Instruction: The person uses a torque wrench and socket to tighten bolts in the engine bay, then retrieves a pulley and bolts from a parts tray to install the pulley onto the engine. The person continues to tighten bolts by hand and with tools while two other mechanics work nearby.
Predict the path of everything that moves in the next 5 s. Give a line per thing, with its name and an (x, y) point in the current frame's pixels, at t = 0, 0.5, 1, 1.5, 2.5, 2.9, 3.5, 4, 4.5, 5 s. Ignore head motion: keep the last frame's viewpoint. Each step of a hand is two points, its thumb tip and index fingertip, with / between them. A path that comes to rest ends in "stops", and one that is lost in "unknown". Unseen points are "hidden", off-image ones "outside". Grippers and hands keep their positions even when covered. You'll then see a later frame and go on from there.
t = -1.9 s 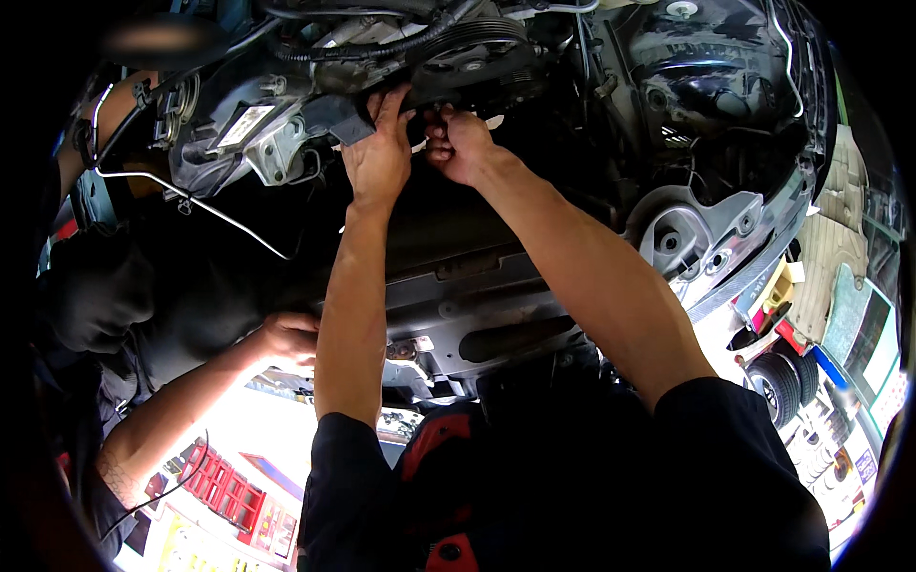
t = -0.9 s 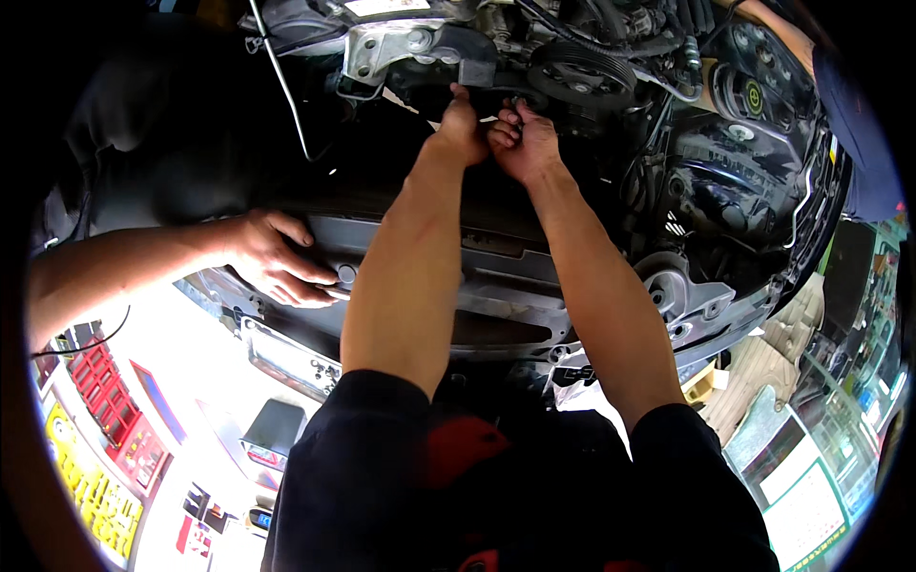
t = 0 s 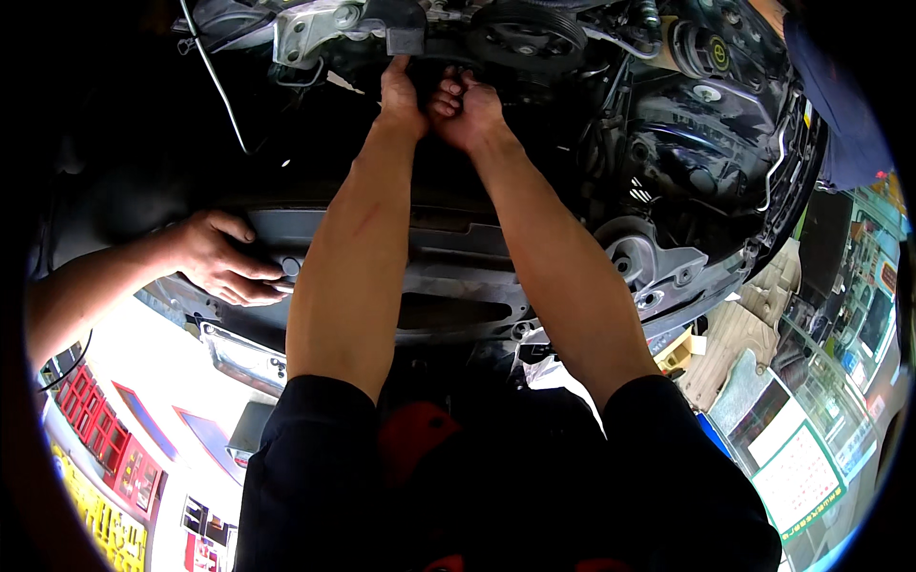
small metal bolt: (458, 73) (458, 73) (459, 101) (505, 111) (402, 299) (414, 380) (388, 442) (377, 469) (399, 498) (405, 495)
left hand: (404, 46)/(445, 64) (401, 48)/(444, 64) (403, 68)/(423, 64) (495, 116)/(500, 111) (282, 449)/(290, 436) (334, 472)/(337, 461) (362, 502)/(357, 493) (446, 504)/(445, 499) (462, 519)/(465, 519) (475, 520)/(475, 521)
right hand: (465, 72)/(448, 73) (462, 70)/(452, 73) (468, 85)/(462, 89) (516, 103)/(496, 130) (419, 305)/(405, 303) (427, 381)/(415, 375) (406, 408)/(408, 406) (374, 473)/(374, 468) (397, 502)/(397, 496) (402, 500)/(403, 494)

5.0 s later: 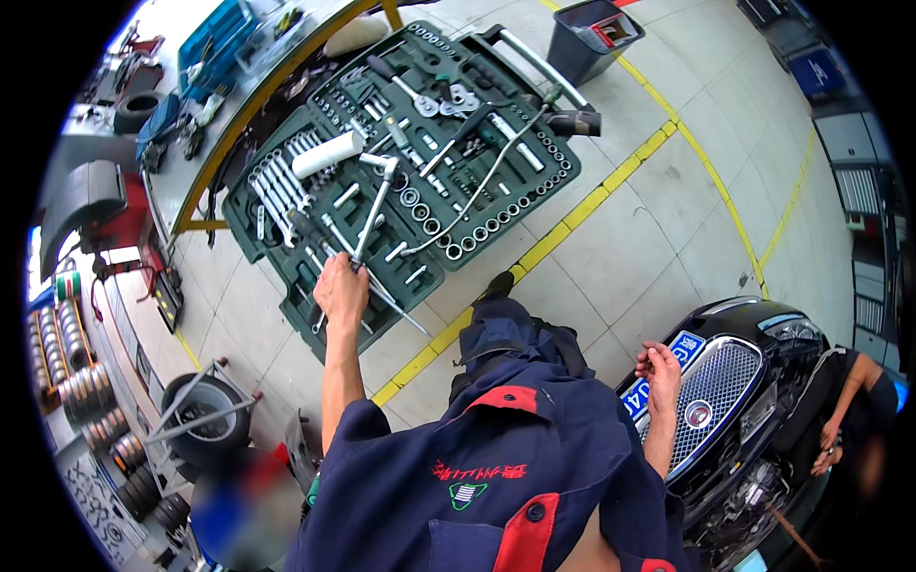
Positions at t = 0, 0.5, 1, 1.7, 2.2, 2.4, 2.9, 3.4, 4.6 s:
small metal bolt: (644, 345) (675, 421) (690, 472) (711, 498) hidden hidden hidden hidden hidden
left hand: (361, 266)/(348, 258) (588, 283)/(593, 274) (722, 416)/(722, 409) (750, 483)/(747, 480) (703, 475)/(700, 474) (704, 475)/(701, 474) (716, 470)/(712, 468) (715, 475)/(713, 474) (716, 485)/(715, 486)
right hand: (654, 348)/(647, 344) (656, 388)/(651, 378) (682, 477)/(688, 470) (711, 500)/(709, 496) (702, 481)/(692, 481) (703, 478)/(694, 476) (557, 422)/(550, 430) (528, 460)/(512, 461) (630, 430)/(598, 432)

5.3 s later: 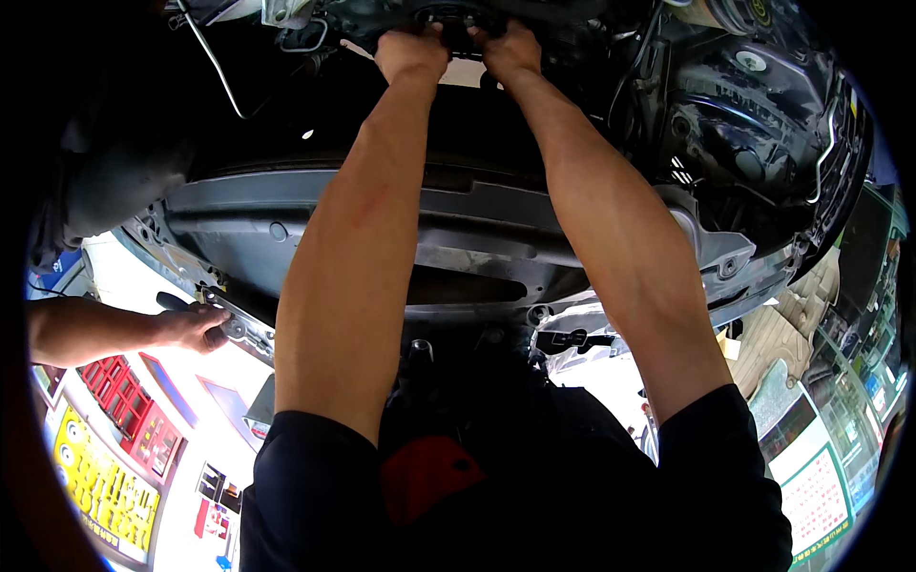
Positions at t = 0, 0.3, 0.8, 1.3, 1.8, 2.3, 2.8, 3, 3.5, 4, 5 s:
small metal bolt: hidden hidden (469, 29) (467, 36) (467, 36) (464, 46) (466, 33) (476, 38) (463, 36) stops
left hand: (434, 28)/(425, 35) (439, 29)/(425, 38) (449, 23)/(435, 33) (425, 24)/(442, 35) (434, 30)/(429, 38) (430, 27)/(434, 38) (437, 31)/(426, 37) (444, 41)/(422, 37) (355, 106)/(349, 113) stops
right hand: (465, 432)/(485, 420) (465, 28)/(492, 19) (469, 29)/(491, 17) (464, 32)/(486, 21) (466, 34)/(486, 24) (469, 45)/(481, 39) (459, 41)/(446, 56) (471, 39)/(464, 45) (468, 34)/(469, 33) (456, 40)/(457, 38) (471, 41)/(453, 34)

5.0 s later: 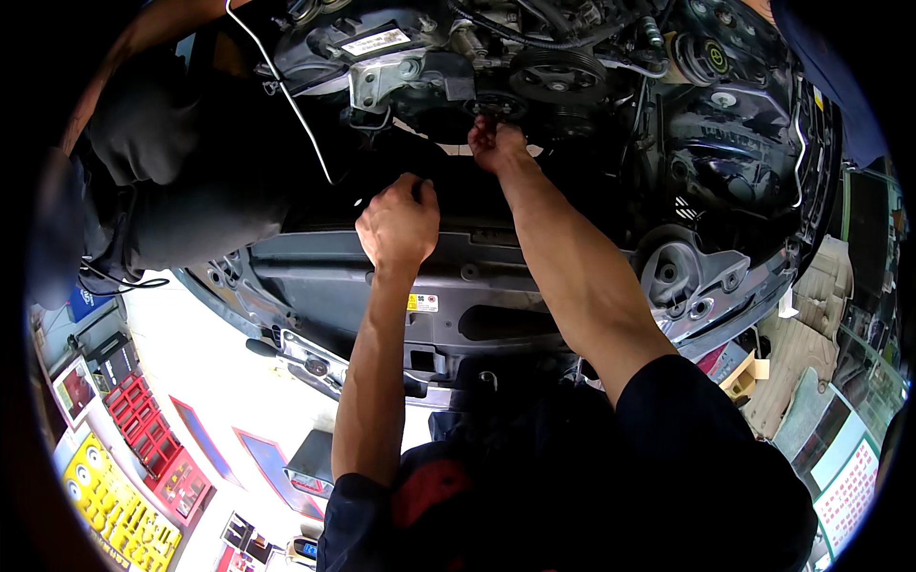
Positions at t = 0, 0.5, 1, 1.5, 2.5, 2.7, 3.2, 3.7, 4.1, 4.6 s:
small metal bolt: (485, 117) (484, 121) (471, 125) (471, 124) (474, 122) (477, 119) (471, 121) stops
left hand: (423, 185)/(416, 192) (420, 187)/(411, 192) (411, 194)/(404, 200) stops
right hand: (496, 120)/(482, 115) (492, 119)/(475, 120) (483, 127)/(469, 124) (476, 124)/(466, 123) (481, 122)/(471, 119) (485, 119)/(474, 117) (477, 122)/(468, 121) (470, 127)/(458, 125) (480, 119)/(473, 116) (473, 125)/(470, 123)

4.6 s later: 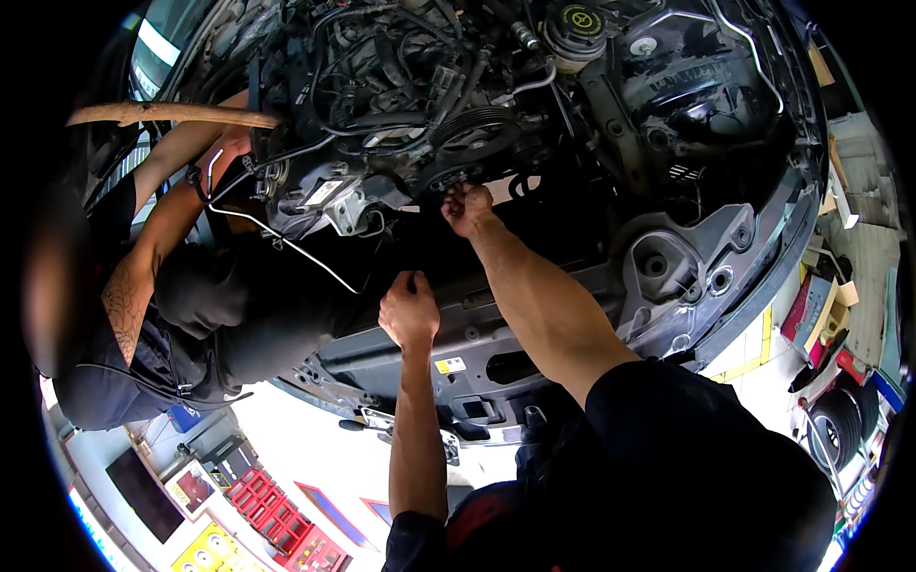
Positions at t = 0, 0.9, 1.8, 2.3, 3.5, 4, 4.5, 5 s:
right hand: (466, 185)/(459, 186) (469, 183)/(459, 186) (480, 164)/(461, 169) (478, 163)/(466, 169) (472, 172)/(462, 175) (476, 167)/(462, 172) (455, 173)/(445, 178) (462, 171)/(445, 184)

